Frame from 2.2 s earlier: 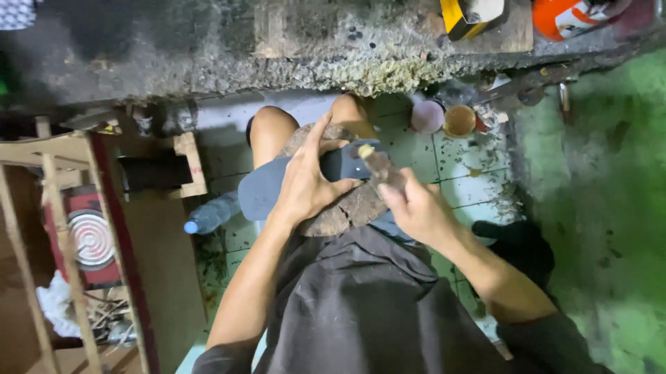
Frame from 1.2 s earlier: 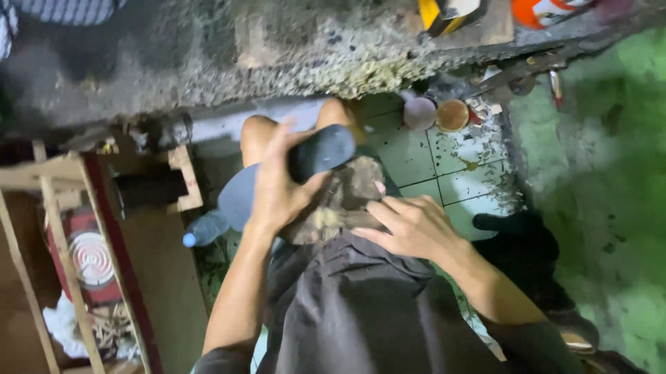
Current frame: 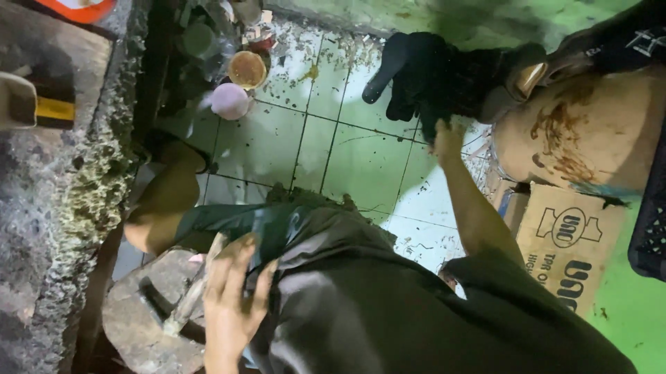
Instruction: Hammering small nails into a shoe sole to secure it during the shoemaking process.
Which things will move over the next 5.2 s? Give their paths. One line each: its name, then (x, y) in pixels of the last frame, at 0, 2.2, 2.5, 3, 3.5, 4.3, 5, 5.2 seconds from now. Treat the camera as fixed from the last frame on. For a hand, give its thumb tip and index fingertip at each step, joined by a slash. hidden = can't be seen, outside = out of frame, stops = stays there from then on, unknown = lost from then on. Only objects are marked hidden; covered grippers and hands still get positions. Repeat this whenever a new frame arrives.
left hand: (273, 266)/(255, 243) outside outside (121, 348)/(68, 349) (113, 351)/(62, 353) (84, 369)/(53, 367) outside (119, 349)/(46, 364)
right hand: (439, 119)/(450, 119) outside (2, 298)/outside (57, 101)/(64, 92) (48, 101)/(54, 95) (55, 307)/(45, 315) (133, 354)/(135, 352) (164, 337)/(163, 332)

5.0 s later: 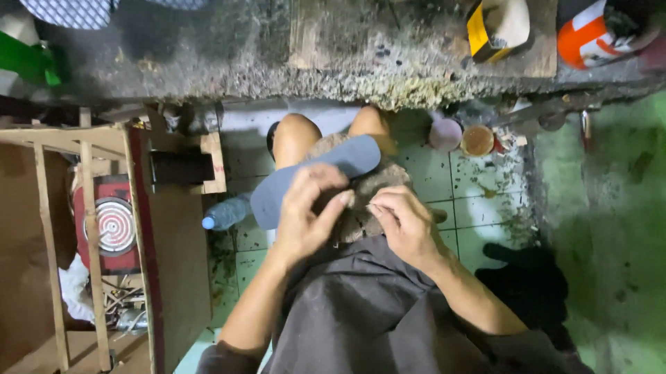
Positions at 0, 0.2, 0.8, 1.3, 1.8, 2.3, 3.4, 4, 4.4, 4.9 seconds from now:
wooden-handled hammer: (359, 213) (372, 216) (357, 253) (357, 253) (357, 253) (372, 261) (414, 221) (400, 26) (407, 44) (407, 44)
dark rubber shoe sole: (314, 179) (313, 184) (316, 186) (314, 184) (313, 187) (322, 188) (328, 197) stops
small nail: (368, 208) (372, 199) (381, 175) (375, 171) (374, 171) (383, 179) hidden (387, 187) stops
left hand: (350, 198)/(346, 186) (358, 189)/(347, 143) (354, 193)/(350, 137) (352, 190)/(346, 133) (353, 191)/(345, 134) (359, 197)/(358, 140) (367, 206)/(364, 149) (398, 198)/(374, 167) (399, 202)/(373, 164) (392, 207)/(378, 164)
right hand: (369, 207)/(368, 207) (367, 217)/(371, 215) (386, 177)/(384, 174) (379, 170)/(374, 170) (373, 205)/(370, 185) (383, 259)/(385, 244) (422, 252)/(421, 232) (388, 42)/(400, 49) (502, 33)/(504, 20) (490, 30)/(496, 37)

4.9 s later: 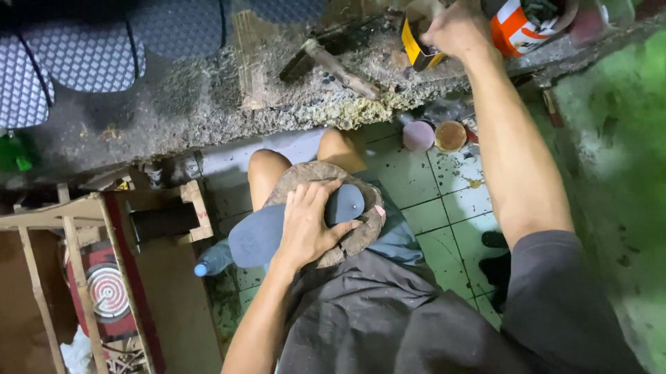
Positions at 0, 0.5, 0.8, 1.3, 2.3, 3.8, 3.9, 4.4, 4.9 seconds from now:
wooden-handled hammer: (333, 66) (333, 66) (333, 66) (333, 66) (349, 157) (330, 54) (332, 72) stops
left hand: (360, 223)/(339, 184) (356, 224)/(334, 183) (348, 226)/(335, 189) (346, 225)/(334, 187) (341, 223)/(329, 186) (348, 218)/(352, 194) (347, 218)/(349, 194) (349, 214)/(345, 184) (342, 213)/(332, 175)
right hand: (424, 38)/(431, 43) (405, 65)/(410, 82) (359, 188)/(352, 187) (357, 187)/(349, 186) (364, 167)/(368, 156) (335, 61)/(349, 70) (374, 51)/(383, 37) (437, 44)/(422, 43) (442, 32)/(437, 53)

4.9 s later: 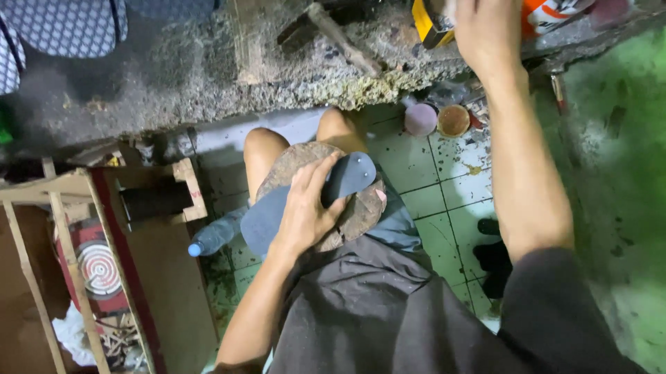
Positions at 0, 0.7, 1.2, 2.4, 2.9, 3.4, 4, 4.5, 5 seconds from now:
wooden-handled hammer: (337, 36) (337, 36) (337, 36) (461, 244) (379, 207) (342, 24) (346, 38) stops
dark rubber shoe sole: (308, 202) (306, 202) (303, 204) (313, 204) (316, 204) (314, 206) (305, 204) (305, 203) (295, 209)
left hand: (344, 196)/(335, 156) (341, 204)/(331, 147) (343, 201)/(328, 146) (347, 199)/(322, 148) (349, 200)/(325, 148) (354, 198)/(333, 154) (341, 206)/(330, 156) (340, 207)/(332, 159) (337, 204)/(327, 162)
right hand: (462, 0)/(454, 24) (356, 184)/(353, 182) (360, 189)/(353, 190) (399, 242)/(416, 228) (389, 235)/(398, 222) (349, 32)/(366, 51) (450, 18)/(449, 26) (450, 19)/(451, 14) (406, 48)/(400, 66)

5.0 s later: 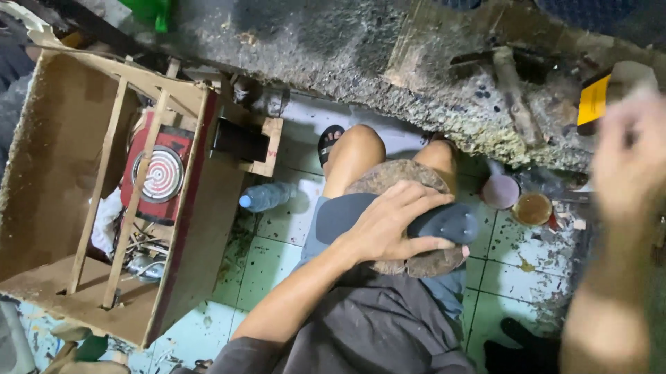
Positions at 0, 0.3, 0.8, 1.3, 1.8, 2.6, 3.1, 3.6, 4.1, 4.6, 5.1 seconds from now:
wooden-handled hammer: (513, 88) (513, 88) (513, 88) (513, 88) (513, 88) (513, 88) (513, 88) (510, 199) outside (458, 244) (530, 64)
small nail: hidden (445, 218) (447, 234) (470, 218) (451, 213) (445, 208) (450, 213) (447, 211) (446, 214) hidden hidden
left hand: (443, 239)/(452, 196) (439, 213)/(445, 212) (446, 236)/(445, 230) (423, 242)/(446, 189) (422, 240)/(446, 183) (423, 241)/(442, 181) (425, 240)/(443, 180) (422, 241)/(436, 173) (423, 240)/(437, 171) (426, 241)/(443, 173) (426, 245)/(441, 186)
right hand: (593, 130)/(572, 143) (448, 219)/(450, 218) (450, 239)/(454, 224) (471, 217)/(472, 211) (460, 215)/(453, 209) (456, 220)/(460, 224) (504, 136)/(504, 129) (502, 211)/(515, 195) (487, 307)/(492, 302) (461, 272)/(471, 286) (531, 95)/(559, 82)

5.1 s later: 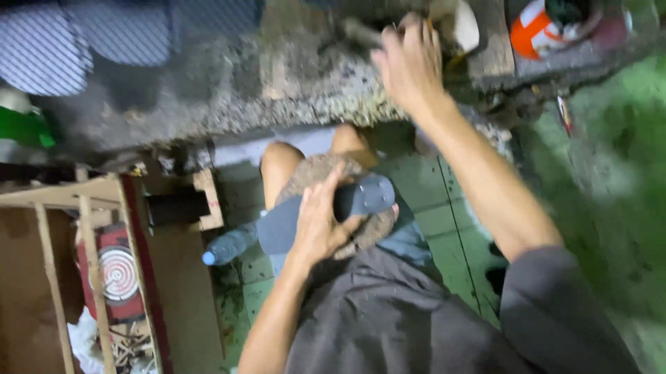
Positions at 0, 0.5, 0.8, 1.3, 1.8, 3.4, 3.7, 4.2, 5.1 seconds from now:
wooden-handled hammer: (366, 35) (376, 52) stops
dark rubber shoe sole: (326, 211) (320, 218) (318, 209) (479, 208) (573, 326) hidden hidden hidden hidden
dark rubber shoe sole: hidden hidden hidden hidden hidden hidden (144, 67) (308, 191) (321, 208)
left hand: (358, 218)/(342, 165) (356, 219)/(350, 174) (355, 214)/(346, 163) (448, 225)/(470, 190) (453, 233)/(461, 214) (369, 201)/(373, 182) (213, 161)/(261, 112) (319, 204)/(314, 169) (352, 219)/(351, 172)
right hand: (370, 61)/(383, 42) (356, 211)/(356, 188) (353, 180)/(360, 181) (501, 251)/(498, 242) (557, 343)/(554, 343) unknown

